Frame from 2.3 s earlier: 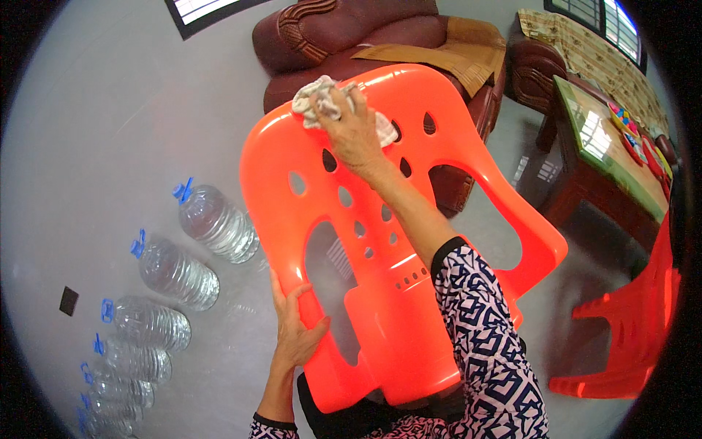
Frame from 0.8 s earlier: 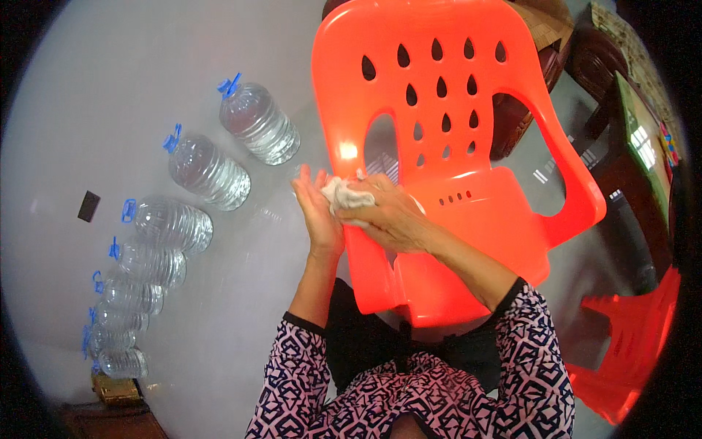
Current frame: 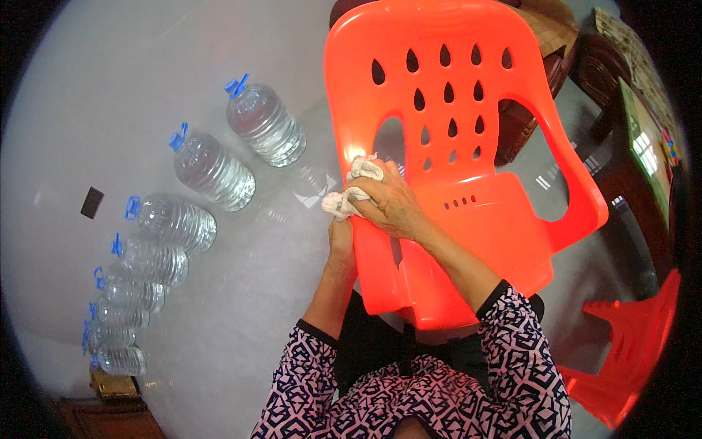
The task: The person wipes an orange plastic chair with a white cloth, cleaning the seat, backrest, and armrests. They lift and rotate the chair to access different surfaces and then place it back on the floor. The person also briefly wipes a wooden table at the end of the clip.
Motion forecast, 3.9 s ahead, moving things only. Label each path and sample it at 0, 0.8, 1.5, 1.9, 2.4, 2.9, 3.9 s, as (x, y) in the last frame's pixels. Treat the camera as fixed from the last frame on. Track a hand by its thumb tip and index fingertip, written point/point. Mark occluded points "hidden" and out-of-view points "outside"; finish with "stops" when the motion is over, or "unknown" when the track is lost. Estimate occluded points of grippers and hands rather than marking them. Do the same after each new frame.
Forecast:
white cloth: (354, 189) (351, 94) (400, 86) (365, 179) (412, 306) (424, 221) (503, 193)
left hand: (340, 197)/(362, 189) (371, 227)/(372, 214) (378, 244)/(373, 226) (341, 229)/(377, 223) (370, 245)/(368, 226) (376, 253)/(365, 227) (364, 257)/(356, 228)
right hand: (356, 208)/(347, 192) (342, 112)/(340, 93) (384, 92)/(396, 80) (362, 193)/(361, 176) (403, 326)/(395, 311) (421, 230)/(423, 217) (491, 198)/(494, 185)

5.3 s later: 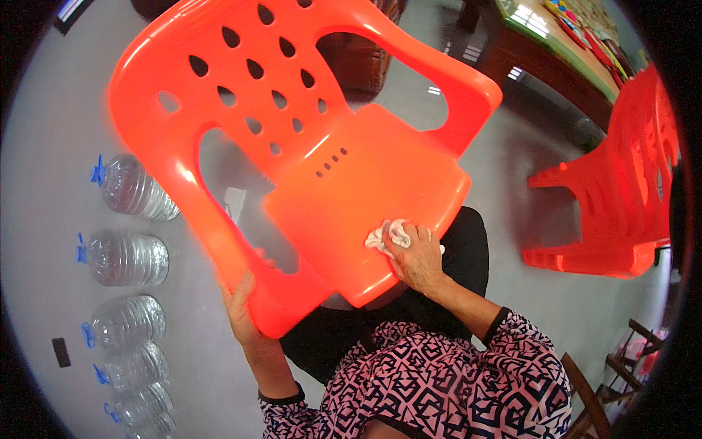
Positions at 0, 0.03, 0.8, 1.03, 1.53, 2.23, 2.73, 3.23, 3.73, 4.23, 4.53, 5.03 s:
orange plastic armchair: (320, 151) (320, 151) (308, 153) (312, 154) (309, 157) (317, 154) (324, 154) (323, 154) (322, 155) (317, 156) (315, 157) (312, 139)
white cloth: (392, 237) (390, 237) (304, 176) (297, 222) (361, 276) (422, 168) (454, 178) (427, 229) (427, 262) (377, 241) (324, 258) (330, 224)
left hand: (250, 272)/(236, 248) (251, 272)/(236, 248) (258, 275)/(240, 246) (257, 271)/(242, 245) (253, 273)/(235, 246) (251, 271)/(241, 246) (236, 273)/(236, 250) (232, 274)/(232, 252) (235, 272)/(232, 249) (238, 298)/(237, 266) (322, 305)/(282, 279) (261, 240)/(226, 221)
right hand: (393, 250)/(388, 231) (392, 249)/(387, 230) (303, 183)/(297, 170) (300, 238)/(284, 230) (360, 289)/(348, 278) (409, 179)/(413, 159) (443, 193)/(454, 174) (421, 249)/(438, 221) (418, 267)/(430, 250) (388, 263)/(377, 244) (333, 273)/(316, 263) (340, 244)/(327, 227)

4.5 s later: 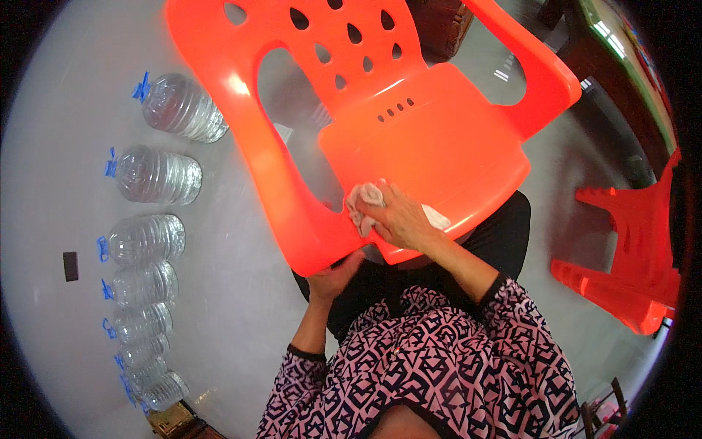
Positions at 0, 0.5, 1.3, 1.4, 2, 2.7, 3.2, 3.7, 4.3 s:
orange plastic armchair: (387, 99) (390, 78) (366, 71) (362, 67) (367, 69) (379, 68) (368, 70) (364, 68) (354, 76)
white cloth: (371, 205) (389, 170) (440, 99) (453, 86) (393, 159) (509, 92) (510, 98) (433, 140) (401, 157)
left hand: (360, 254)/(324, 217) (314, 169)/(280, 143) (256, 114)/(237, 100) (263, 130)/(242, 116) (302, 149)/(266, 143) (298, 149)/(254, 142) (285, 153)/(243, 148) (291, 149)/(245, 145) (304, 146)/(275, 137)
right hand: (376, 224)/(361, 208) (394, 194)/(386, 173) (443, 128)/(443, 97) (453, 114)/(457, 86) (396, 174)/(393, 156) (490, 100)/(502, 86) (498, 103)/(509, 89) (434, 160)/(447, 126) (404, 184)/(403, 154)

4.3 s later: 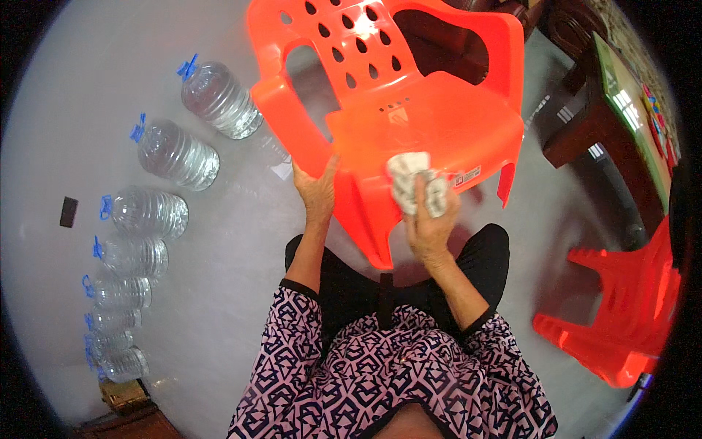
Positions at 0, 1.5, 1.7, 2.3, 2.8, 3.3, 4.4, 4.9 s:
orange plastic armchair: (389, 103) (404, 96) (408, 97) (398, 94) (393, 91) (380, 94) (390, 93) (392, 92)
white cloth: (416, 182) (485, 152) (485, 141) (498, 161) (496, 148) (477, 179) (484, 160) (488, 165)
left hand: (333, 154)/(308, 140) (389, 184)/(351, 155) (425, 205)/(406, 154) (390, 205)/(380, 160) (387, 216)/(384, 175) (370, 225)/(378, 186) (413, 215)/(417, 168) (418, 219)/(419, 172)
right hand: (413, 208)/(419, 178) (472, 168)/(495, 147) (480, 158)/(498, 135) (498, 153)/(494, 145) (495, 139)/(493, 132) (477, 170)/(472, 162) (480, 158)/(486, 150) (483, 159)/(495, 154)

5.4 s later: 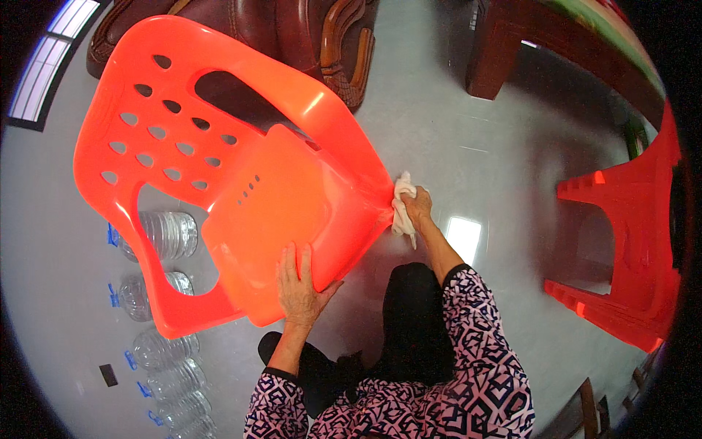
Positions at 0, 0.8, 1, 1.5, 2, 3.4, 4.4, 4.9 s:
orange plastic armchair: (244, 183) (245, 171) (246, 168) (248, 165) (250, 170) (249, 175) (252, 169) (248, 174)
white cloth: (404, 202) (389, 187) (386, 170) (388, 144) (388, 130) (338, 80) (344, 123) (349, 192)
left hand: (336, 282)/(305, 248) (340, 259)/(311, 225) (345, 253)/(315, 219) (355, 253)/(325, 220) (356, 259)/(327, 226) (357, 256)/(330, 226) (351, 257)/(329, 225) (350, 254)/(326, 228)
right hand: (398, 195)/(406, 190) (381, 178)/(376, 173) (382, 162)/(381, 152) (376, 144)/(385, 127) (372, 139)/(386, 117) (333, 101)/(334, 76) (328, 135)/(325, 118) (335, 212)/(321, 203)

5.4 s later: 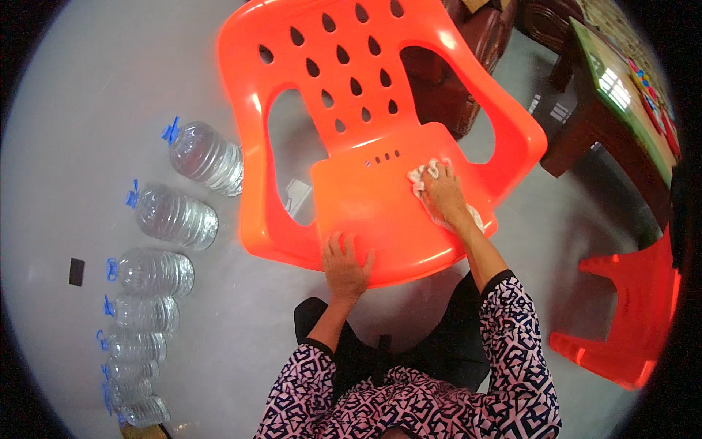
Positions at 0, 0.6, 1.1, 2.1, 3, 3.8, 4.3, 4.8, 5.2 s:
orange plastic armchair: (377, 147) (379, 145) (377, 144) (378, 144) (386, 129) (412, 122) (427, 89) (396, 56) (375, 56)
white cloth: (432, 181) (336, 169) (365, 236) (524, 121) (512, 170) (538, 176) (569, 174) (568, 144) (563, 134)
left hand: (369, 251)/(350, 235) (381, 258)/(355, 238) (380, 256)/(352, 228) (271, 192)/(264, 181) (259, 189)/(259, 170) (284, 148)/(285, 141) (322, 115)/(320, 109) (287, 106)/(285, 93) (268, 110)/(262, 99)
right hand: (421, 190)/(426, 170) (328, 179)/(327, 163) (373, 265)/(355, 251) (497, 123)/(515, 107) (486, 170)/(510, 171) (514, 171)/(535, 182) (549, 167)/(568, 167) (548, 140)/(565, 131) (542, 135)/(559, 126)

